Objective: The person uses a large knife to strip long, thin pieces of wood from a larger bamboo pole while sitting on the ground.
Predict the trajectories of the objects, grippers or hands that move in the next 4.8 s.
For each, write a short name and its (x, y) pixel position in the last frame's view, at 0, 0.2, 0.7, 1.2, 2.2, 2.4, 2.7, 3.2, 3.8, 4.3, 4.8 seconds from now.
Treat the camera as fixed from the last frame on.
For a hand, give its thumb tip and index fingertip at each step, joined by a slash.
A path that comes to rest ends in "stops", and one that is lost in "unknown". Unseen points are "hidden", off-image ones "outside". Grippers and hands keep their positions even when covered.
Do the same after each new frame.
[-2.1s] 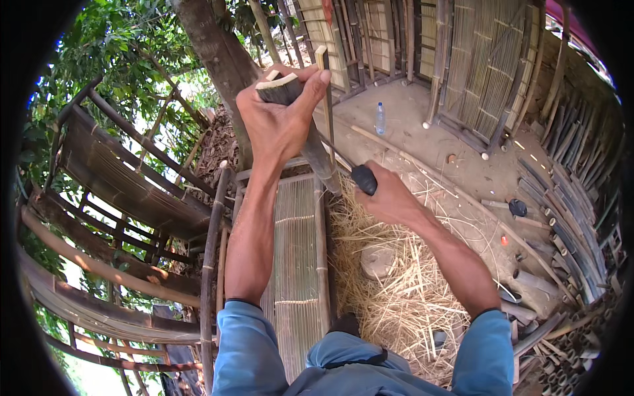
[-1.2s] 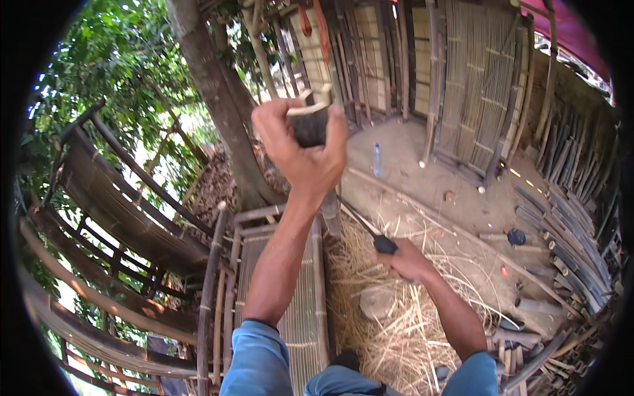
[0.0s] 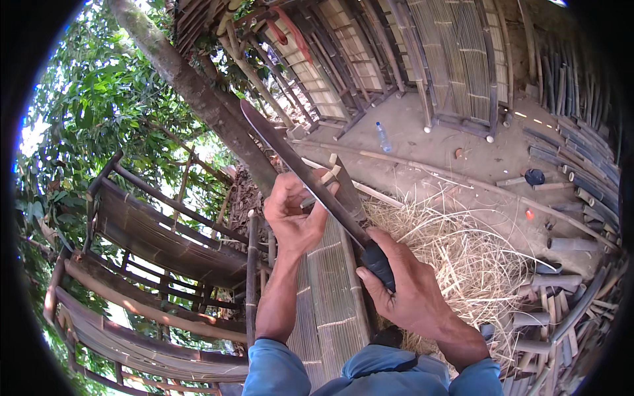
large knife with black handle: (327, 198) (330, 198) (345, 195) (385, 185) (387, 193) (412, 186) (382, 207) (374, 206) (352, 208) (352, 217) (346, 211)
long split bamboo pole: (342, 190) (345, 191) (358, 188) (371, 191) (364, 168) (403, 145) (367, 127) (322, 123) (298, 161) (305, 167) (325, 209)
left hand: (331, 190)/(315, 176) (333, 190)/(315, 176) (347, 188)/(329, 173) (298, 47)/(291, 60) (380, 124)/(378, 115) (419, 122)/(421, 119) (381, 117)/(376, 121) (330, 100)/(323, 107) (296, 127)/(294, 124) (304, 143)/(296, 145) (392, 212)/(382, 213)
right hand: (362, 277)/(374, 228) (362, 277)/(379, 229) (375, 276)/(394, 230) (411, 257)/(421, 230) (393, 223)/(402, 211) (422, 206)/(431, 196) (379, 225)/(386, 225) (379, 223)/(386, 224) (359, 224)/(372, 218) (354, 233)/(367, 229) (386, 255)/(390, 242)

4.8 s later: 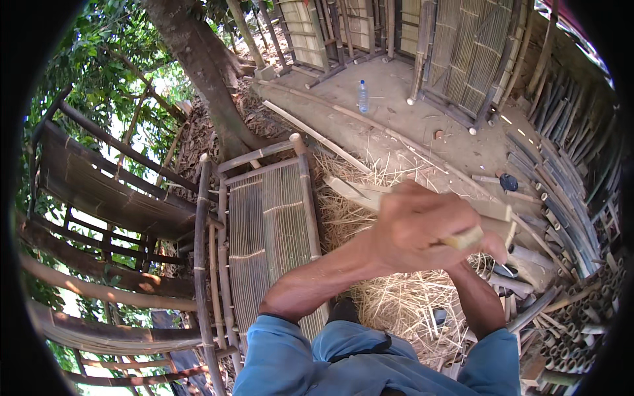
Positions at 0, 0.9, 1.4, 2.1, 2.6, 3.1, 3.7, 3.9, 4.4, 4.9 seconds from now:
large knife with black handle: (344, 181) (335, 163) (335, 183) (353, 178) (448, 213) (467, 131) (493, 169) (525, 215) (512, 259) (511, 261)
long split bamboo pole: (371, 198) (341, 108) (291, 86) (354, 62) (388, 141) (438, 226) (451, 224) (472, 209) (495, 234) (496, 237)
left hand: (488, 237)/(470, 231) (341, 50)/(327, 78) (326, 58)/(311, 60) (354, 74)/(335, 66) (371, 96)/(379, 86) (431, 259)/(436, 223) (447, 232)/(455, 212) (464, 219)/(478, 196) (490, 235)/(502, 222) (487, 235)/(506, 223)
right hand: (391, 246)/(393, 228) (333, 181)/(346, 169) (322, 194)/(327, 197) (343, 186)/(354, 197) (426, 242)/(435, 235) (411, 224)/(438, 188) (449, 249)/(477, 219) (492, 289)/(510, 252) (478, 324)/(507, 284) (476, 324)/(511, 286)

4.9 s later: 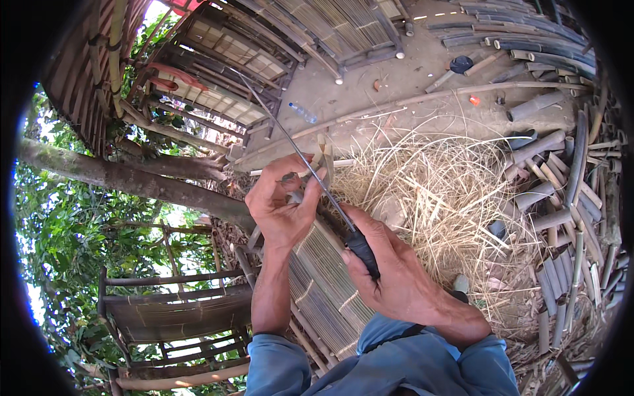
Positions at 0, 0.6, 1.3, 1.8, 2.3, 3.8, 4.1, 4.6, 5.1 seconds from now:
large knife with black handle: (322, 186) (350, 163) (329, 150) (308, 154) (265, 166) (260, 181) (290, 181) (324, 154) (272, 113)
long split bamboo pole: (319, 173) (341, 160) (316, 136) (276, 138) (202, 151) (215, 168) (217, 185) (178, 187) (225, 160)
left hand: (316, 178)/(302, 162) (271, 73)/(274, 58) (319, 103)/(313, 89) (277, 94)/(271, 91) (195, 115)/(189, 113) (178, 142)/(183, 142) (172, 163)/(173, 165) (113, 168)/(119, 162) (185, 132)/(191, 127)
right hand: (351, 258)/(350, 203) (373, 232)/(377, 199) (339, 186)/(340, 175) (318, 184)/(325, 171) (272, 190)/(276, 186) (272, 195)/(280, 186) (300, 210)/(307, 197) (333, 188)/(341, 176) (276, 146)/(291, 136)

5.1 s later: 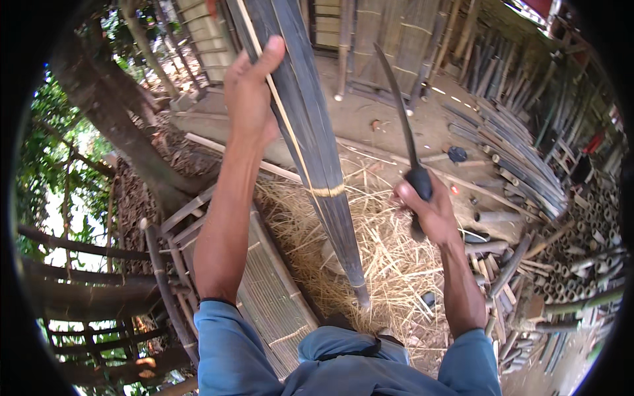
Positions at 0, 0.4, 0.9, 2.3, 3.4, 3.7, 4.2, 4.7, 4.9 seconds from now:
large knife with black handle: (408, 139) (366, 89) (346, 107) (435, 161) (369, 145) (393, 166) (405, 237) (362, 241) (346, 238)
long split bamboo pole: (315, 153) (342, 159) (324, 176) (265, 224) (344, 151) (293, 162) (281, 188) (269, 174) (268, 180)
long dark bamboo strip: hidden hidden hidden (430, 190) (340, 223) stops
left hand: (277, 38)/(289, 39) (346, 69)/(341, 64) (308, 68)/(310, 73) (224, 197)/(254, 201) (299, 77)/(313, 81) (158, 68)/(186, 60) (213, 93)/(230, 92) (211, 92)/(221, 95) (219, 102)/(227, 105)
right hand: (397, 187)/(402, 179) (343, 126)/(359, 119) (320, 129)/(340, 125) (438, 123)/(423, 133) (355, 177)/(371, 160) (381, 189)/(397, 181) (394, 252)/(406, 248) (375, 285)/(385, 268) (364, 282)/(373, 264)

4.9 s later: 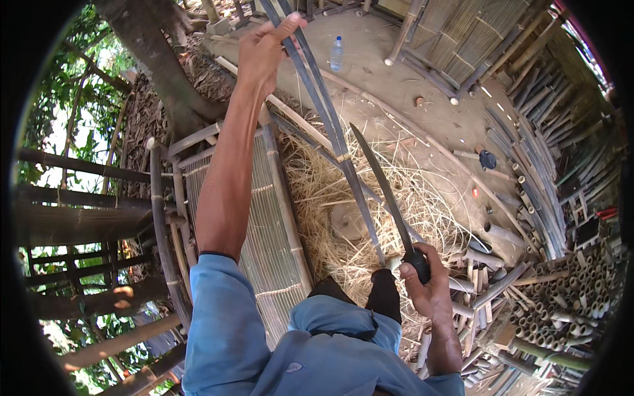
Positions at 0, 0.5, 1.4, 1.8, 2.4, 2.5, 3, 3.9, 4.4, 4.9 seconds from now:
large knife with black handle: (394, 213) (390, 188) (381, 171) (386, 206) (374, 199) (377, 199) (381, 217) (386, 251) (394, 263) (374, 256)
long split bamboo pole: (329, 124) (343, 144) (368, 154) (369, 155) (363, 179) (365, 181) (363, 183) (362, 196) (370, 187) (335, 209)
left hand: (298, 17)/(304, 25) (312, 16)/(307, 30) (371, 95)/(365, 98) (366, 97)/(361, 104) (355, 139)/(349, 149) (357, 138)/(352, 146) (359, 137)/(355, 143) (371, 184)/(370, 182) (391, 184)/(388, 183) (372, 204)/(369, 199)
right hand: (401, 266)/(412, 248) (403, 245)/(413, 226) (395, 194)/(396, 177) (395, 226)/(397, 220) (386, 217)/(385, 207) (388, 218)/(387, 206) (386, 231)/(388, 223) (389, 262)/(392, 261) (396, 271)/(399, 270) (389, 269)/(390, 263)

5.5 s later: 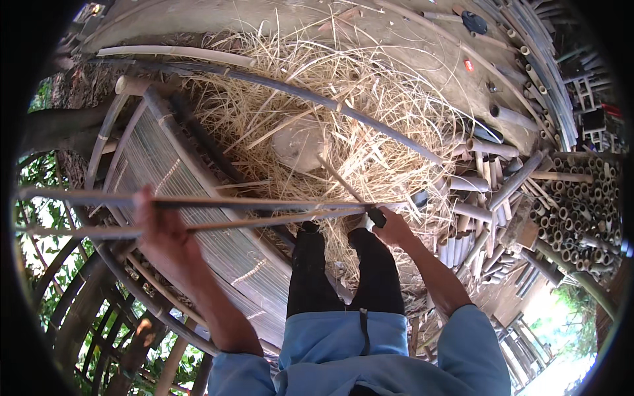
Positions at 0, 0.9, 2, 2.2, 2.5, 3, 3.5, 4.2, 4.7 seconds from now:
large knife with black handle: (355, 194) (281, 164) (313, 176) (335, 191) (371, 240) hidden hidden (319, 203) (328, 238)
long split bamboo pole: (218, 203) (265, 217) (180, 249) (104, 338) (86, 347) (129, 240) (136, 215) (115, 252) hidden
right hand: (371, 227)/(376, 210) (306, 190)/(304, 177) (335, 196)/(336, 185) (354, 214)/(361, 203) (380, 261)/(393, 241) (401, 284)/(405, 270) (383, 248)/(388, 243) (322, 237)/(329, 220) (324, 258)/(334, 245)

